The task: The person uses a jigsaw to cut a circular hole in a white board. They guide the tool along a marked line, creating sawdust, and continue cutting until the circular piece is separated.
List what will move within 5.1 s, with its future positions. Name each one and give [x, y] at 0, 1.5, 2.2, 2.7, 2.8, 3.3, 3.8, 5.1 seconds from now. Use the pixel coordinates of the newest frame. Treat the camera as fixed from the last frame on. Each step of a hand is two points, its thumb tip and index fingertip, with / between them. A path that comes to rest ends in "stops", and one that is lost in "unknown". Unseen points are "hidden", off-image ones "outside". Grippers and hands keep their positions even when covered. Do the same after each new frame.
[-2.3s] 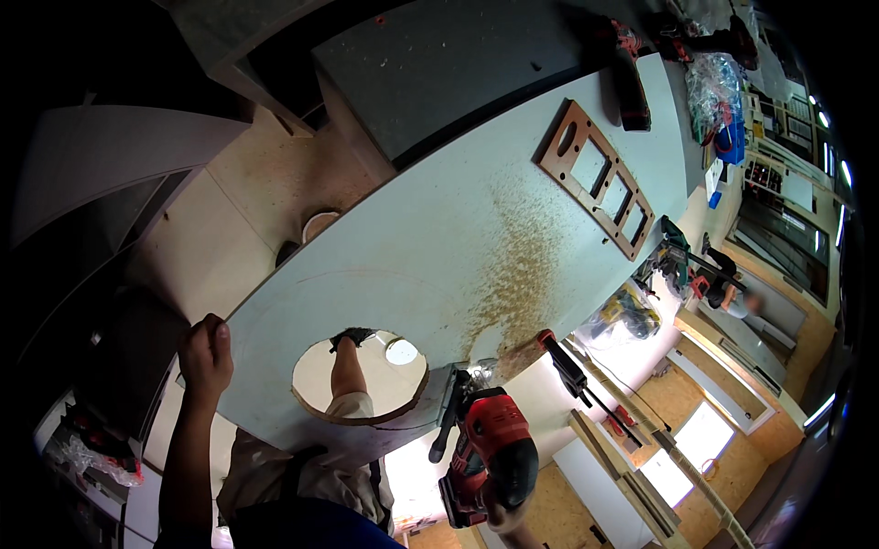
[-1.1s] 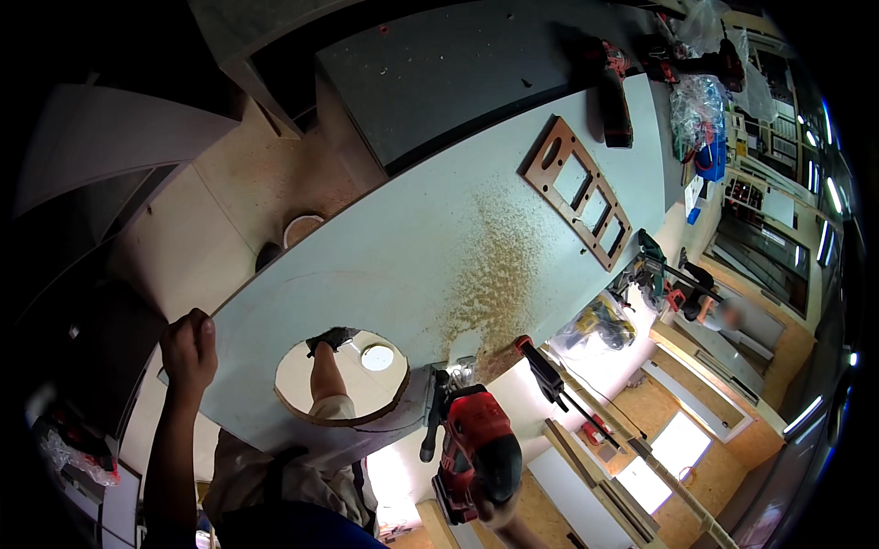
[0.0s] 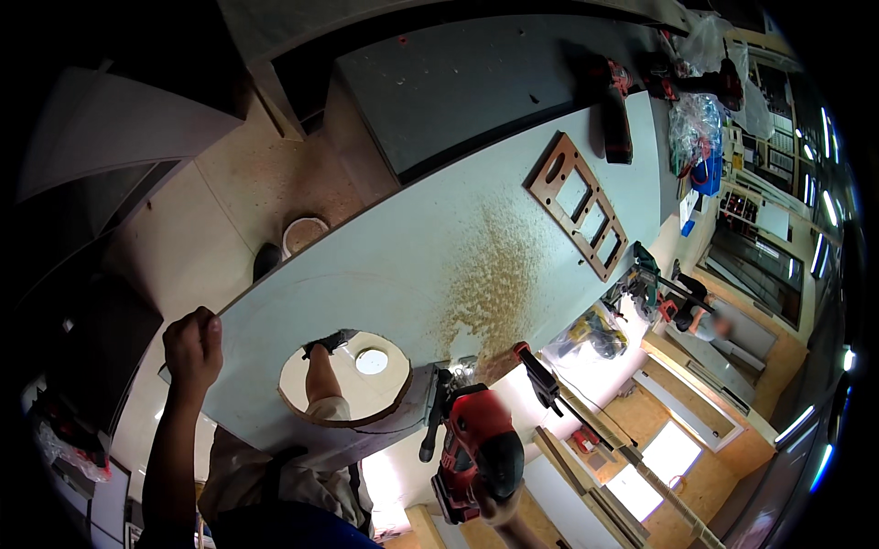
red and black cordless jigsaw: [478, 435] [484, 430] [487, 428] [490, 425] [491, 425] [491, 420] [494, 420] [495, 412]
right hand: [475, 486]/[475, 475] [480, 483]/[482, 482] [484, 481]/[485, 473] [485, 479]/[486, 471] [486, 478]/[487, 470] [486, 477]/[492, 469] [492, 471]/[494, 462] [499, 464]/[496, 450]

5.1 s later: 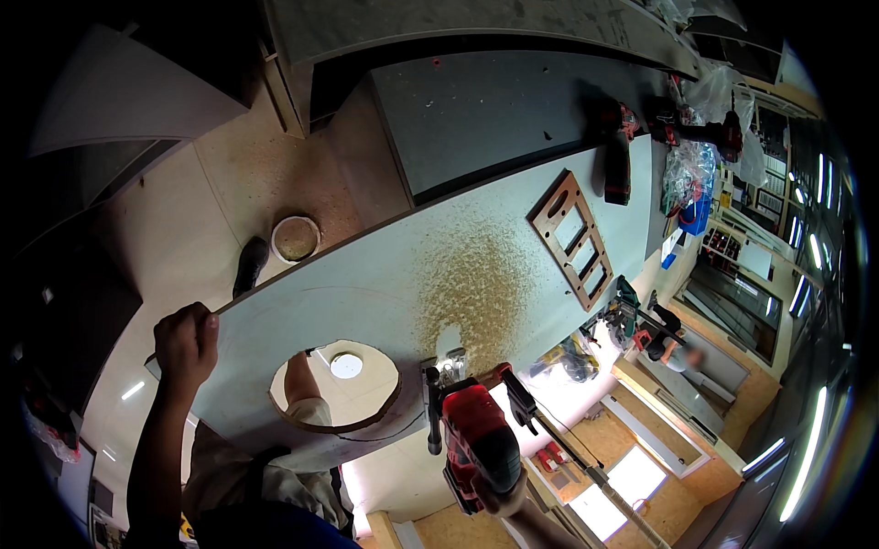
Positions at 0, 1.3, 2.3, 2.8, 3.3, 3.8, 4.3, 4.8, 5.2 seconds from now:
red and black cordless jigsaw: [477, 427] [482, 423] [481, 417] [482, 416] [484, 415] [483, 413] stops
right hand: [478, 477]/[475, 463] [483, 473]/[482, 443] [485, 469]/[486, 423] [485, 467]/[488, 412] [486, 467]/[484, 443] [483, 465]/[477, 438] [483, 463]/[476, 436] [484, 460]/[476, 434] [490, 463]/[482, 436]

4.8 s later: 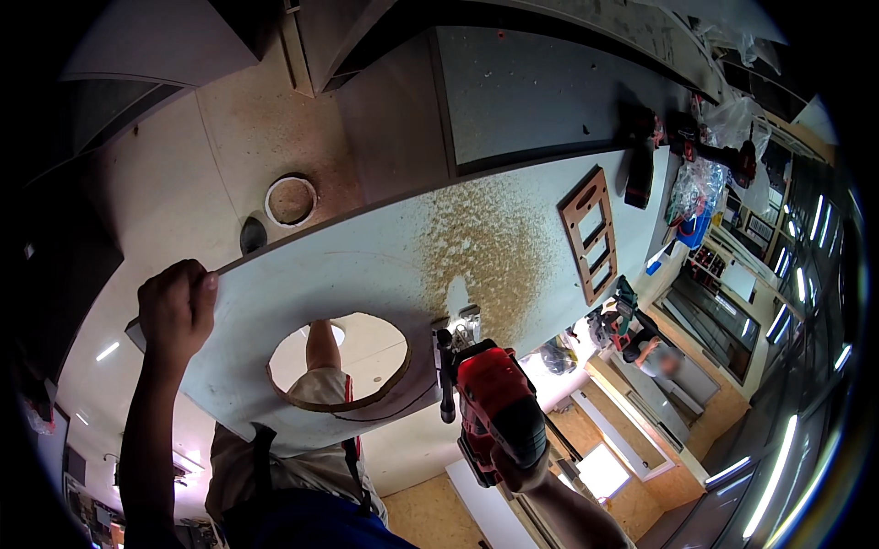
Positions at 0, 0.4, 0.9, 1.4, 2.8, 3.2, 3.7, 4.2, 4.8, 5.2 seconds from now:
red and black cordless jigsaw: [493, 394] [495, 392] [499, 391] [500, 389] [504, 382] [502, 380] [501, 376] [501, 374] stops
right hand: [493, 447]/[485, 420] [499, 449]/[492, 422] [504, 449]/[498, 425] [507, 451]/[501, 428] [513, 440]/[501, 422] [508, 435]/[497, 418] [505, 436]/[496, 417] [513, 436]/[503, 420] [511, 437]/[506, 426] [509, 436]/[509, 425]

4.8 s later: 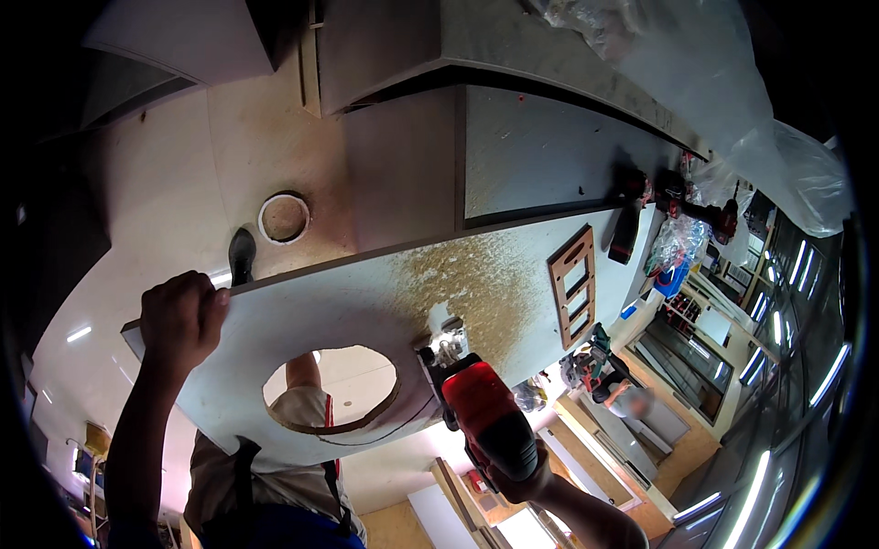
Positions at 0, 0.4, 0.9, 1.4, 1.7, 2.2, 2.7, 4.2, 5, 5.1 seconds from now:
red and black cordless jigsaw: [483, 406] [478, 403] [470, 399] [468, 394] [471, 389] [480, 393] [481, 380] stops
right hand: [488, 466]/[484, 456] [486, 465]/[486, 455] [487, 464]/[494, 460] [486, 465]/[491, 451] [484, 456]/[484, 438] [494, 449]/[494, 440] [502, 445]/[503, 438] [501, 446]/[500, 417] [510, 445]/[505, 406] [511, 445]/[506, 402]

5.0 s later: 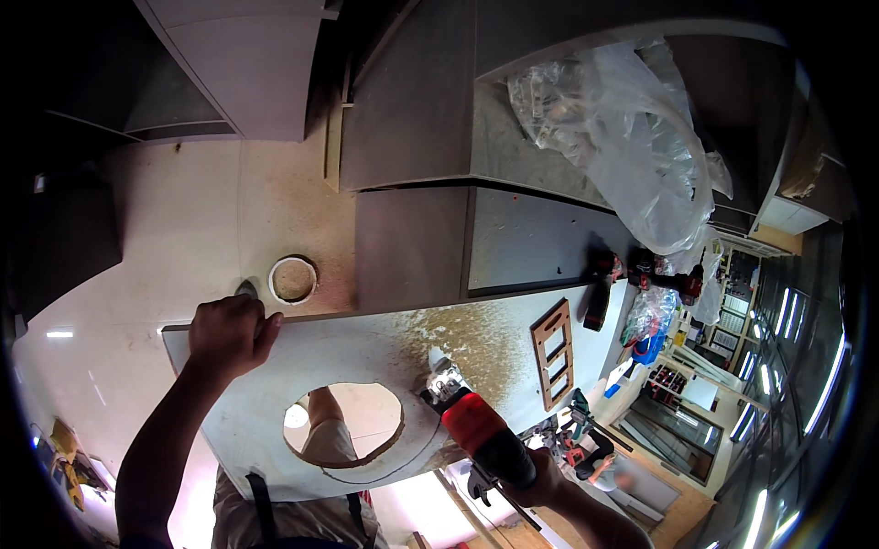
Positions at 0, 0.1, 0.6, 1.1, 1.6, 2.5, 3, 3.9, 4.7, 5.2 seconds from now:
left hand: [269, 320]/[253, 326] [273, 319]/[253, 327] [267, 319]/[253, 325] [201, 373]/[197, 361] [200, 370]/[197, 363] [201, 373]/[198, 363] [201, 372]/[198, 364] [204, 370]/[201, 362] [205, 370]/[202, 360] [200, 377]/[196, 364]

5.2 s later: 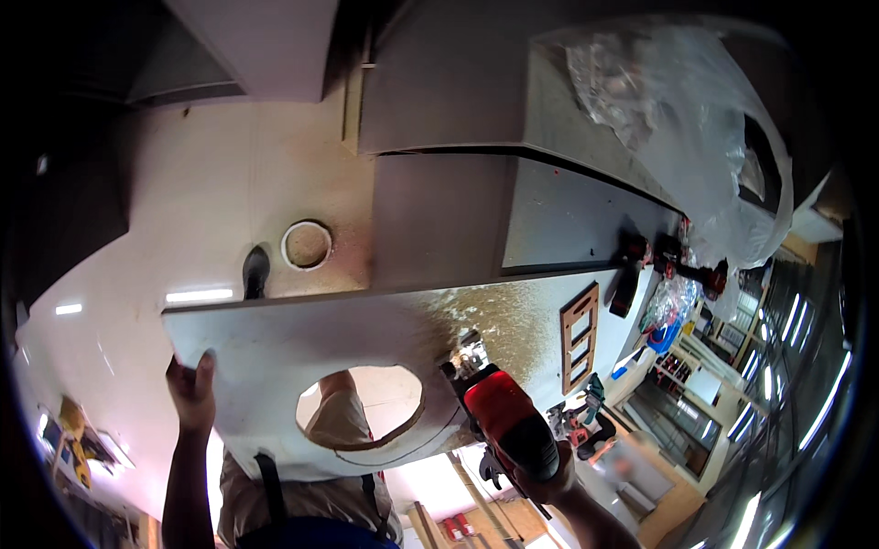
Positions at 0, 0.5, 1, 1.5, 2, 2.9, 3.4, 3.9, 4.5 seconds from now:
red and black cordless jigsaw: [501, 410] [488, 440] [489, 434] [494, 426] [492, 421] stops
left hand: [205, 357]/[201, 342] [143, 375]/[135, 367] [151, 375]/[140, 366] [180, 367]/[171, 352] [187, 363]/[178, 349] [193, 366]/[182, 345] stops
right hand: [513, 465]/[513, 448] [494, 474]/[502, 432] [487, 462]/[493, 419] [487, 468]/[493, 422] [509, 484]/[510, 444] [514, 484]/[513, 459] [516, 481]/[514, 462] [515, 482]/[513, 461] [510, 473]/[507, 449]

